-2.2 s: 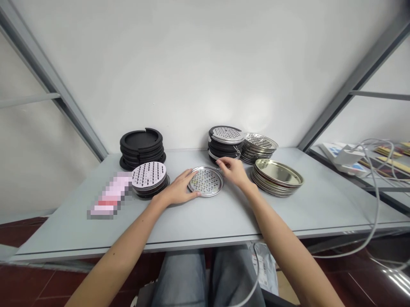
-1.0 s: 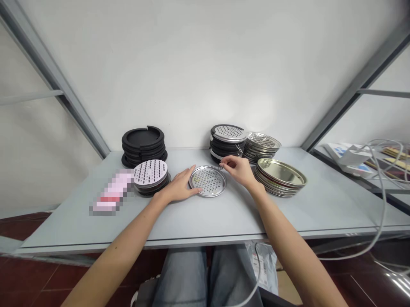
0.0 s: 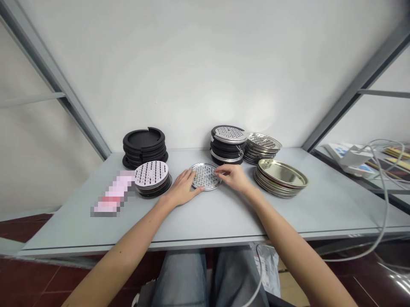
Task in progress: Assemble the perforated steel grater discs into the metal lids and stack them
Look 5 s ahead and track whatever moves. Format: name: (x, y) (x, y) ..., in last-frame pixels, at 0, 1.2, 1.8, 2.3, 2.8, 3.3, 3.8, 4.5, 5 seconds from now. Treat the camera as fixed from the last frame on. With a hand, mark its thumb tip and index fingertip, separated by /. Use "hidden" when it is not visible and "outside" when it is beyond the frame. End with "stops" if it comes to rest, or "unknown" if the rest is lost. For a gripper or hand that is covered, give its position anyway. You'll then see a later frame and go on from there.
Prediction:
perforated steel disc with red patterned side: (206, 177) (204, 176) (205, 175) (204, 175) (204, 175) (206, 175) (208, 178) (211, 183) (213, 185)
round silver metal lid: (206, 178) (204, 178) (205, 177) (204, 177) (204, 177) (206, 176) (208, 180) (210, 185) (213, 186)
left hand: (204, 189)/(197, 171) (206, 190)/(197, 170) (207, 189)/(194, 169) (208, 189)/(194, 169) (208, 189)/(193, 169) (208, 189)/(194, 169) (206, 194)/(199, 172) (205, 195)/(202, 176) (206, 194)/(204, 177)
right hand: (217, 174)/(213, 173) (215, 182)/(209, 184) (214, 183)/(210, 185) (218, 186)/(213, 186) (219, 186)/(213, 186) (218, 183)/(213, 182) (231, 173)/(229, 173) (213, 168)/(213, 169) (216, 172)/(216, 174)

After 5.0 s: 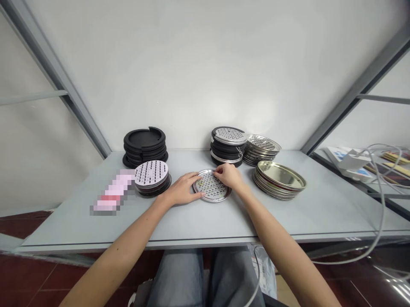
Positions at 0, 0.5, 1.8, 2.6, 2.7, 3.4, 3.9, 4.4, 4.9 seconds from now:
perforated steel disc with red patterned side: (212, 185) (211, 184) (211, 184) (211, 182) (212, 183) (211, 179) (210, 176) (206, 175) (204, 174)
round silver metal lid: (212, 187) (212, 186) (212, 187) (213, 187) (213, 187) (214, 187) (209, 182) (208, 181) (205, 180)
left hand: (205, 194)/(204, 177) (205, 195)/(204, 170) (206, 197)/(200, 167) (206, 195)/(201, 169) (206, 196)/(201, 169) (208, 188)/(205, 172) (203, 180)/(200, 171) (203, 185)/(199, 169) (200, 186)/(195, 163)
right hand: (215, 173)/(215, 174) (215, 171)/(215, 172) (218, 170)/(217, 173) (220, 170)/(219, 173) (220, 170)/(219, 173) (217, 167)/(216, 171) (212, 181)/(210, 173) (216, 177)/(210, 173) (212, 175)/(209, 173)

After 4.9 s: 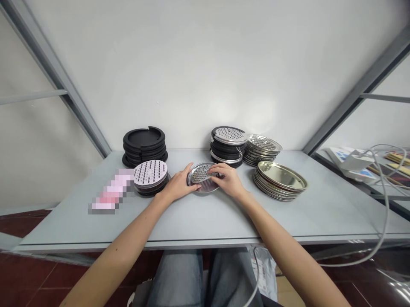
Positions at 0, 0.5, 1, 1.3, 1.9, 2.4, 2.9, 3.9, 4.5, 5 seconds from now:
perforated steel disc with red patterned side: (203, 174) (212, 167) (211, 167) (209, 167) (205, 170) (206, 165) stops
left hand: (199, 186)/(194, 163) (198, 185)/(193, 163) (198, 172)/(197, 168) (197, 169)/(196, 171) (193, 164)/(192, 168) (196, 169)/(192, 160) (203, 186)/(190, 152) (203, 185)/(192, 155) stops
right hand: (211, 175)/(208, 173) (220, 163)/(219, 161) (221, 160)/(220, 159) (223, 159)/(219, 159) (218, 164)/(217, 162) (222, 160)/(221, 160) (223, 160)/(222, 159) (221, 161)/(220, 161) stops

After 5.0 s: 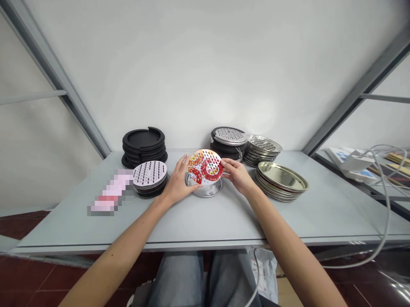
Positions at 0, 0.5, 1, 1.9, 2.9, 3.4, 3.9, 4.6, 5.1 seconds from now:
right hand: (221, 162)/(219, 162) (220, 162)/(219, 162) (220, 162)/(218, 162) (221, 162)/(219, 160) (221, 164)/(219, 158) (215, 167)/(217, 162) (214, 167)/(214, 161) (215, 165)/(211, 163) (218, 163)/(212, 162)

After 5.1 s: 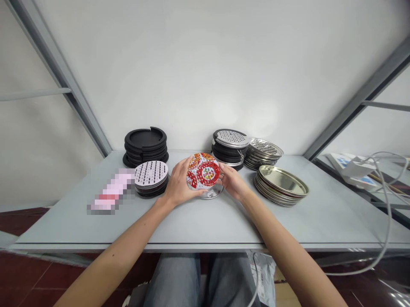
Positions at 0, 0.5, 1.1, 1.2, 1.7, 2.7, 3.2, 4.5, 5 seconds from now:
perforated steel disc with red patterned side: (203, 171) (203, 170) (201, 169) (201, 169) (201, 170) (201, 170) (200, 172) (197, 172) (212, 156)
left hand: (207, 191)/(194, 156) (205, 189)/(193, 155) (204, 187)/(192, 154) (204, 187)/(192, 154) (204, 188)/(193, 155) (204, 189)/(188, 154) (204, 191)/(188, 155) (179, 159)/(211, 174) (187, 165)/(196, 163)
right hand: (220, 164)/(214, 164) (219, 165)/(215, 163) (215, 172)/(215, 167) (215, 172)/(215, 166) (215, 171)/(215, 166) (215, 171)/(216, 169) (215, 172)/(214, 170) (218, 169)/(215, 169) (228, 161)/(225, 160)

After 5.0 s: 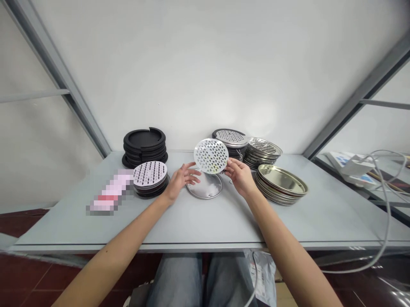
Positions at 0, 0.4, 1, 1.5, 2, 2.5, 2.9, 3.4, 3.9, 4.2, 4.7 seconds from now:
perforated steel disc with red patterned side: (211, 156) (206, 164) (199, 176) (189, 174) (151, 169) (153, 170) (150, 158) (150, 161) (151, 164) (153, 170) (153, 168)
white perforated disc: (150, 173) (150, 173) (150, 173) (150, 173) (150, 173) (144, 166) (139, 159) (132, 151) hidden hidden hidden
left hand: (186, 165)/(195, 163) (203, 187)/(191, 156) (205, 194)/(193, 158) (191, 195)/(188, 155) (155, 179)/(149, 152) (160, 183)/(151, 157) (155, 168)/(150, 149) (114, 133)/(147, 139) (157, 176)/(147, 148) (159, 182)/(151, 158) (161, 181)/(152, 155)
right hand: (226, 161)/(224, 160) (221, 165)/(220, 166) (213, 172)/(212, 173) (220, 165)/(216, 168) (219, 165)/(216, 169) (220, 165)/(217, 168) (220, 166)/(217, 169) stops

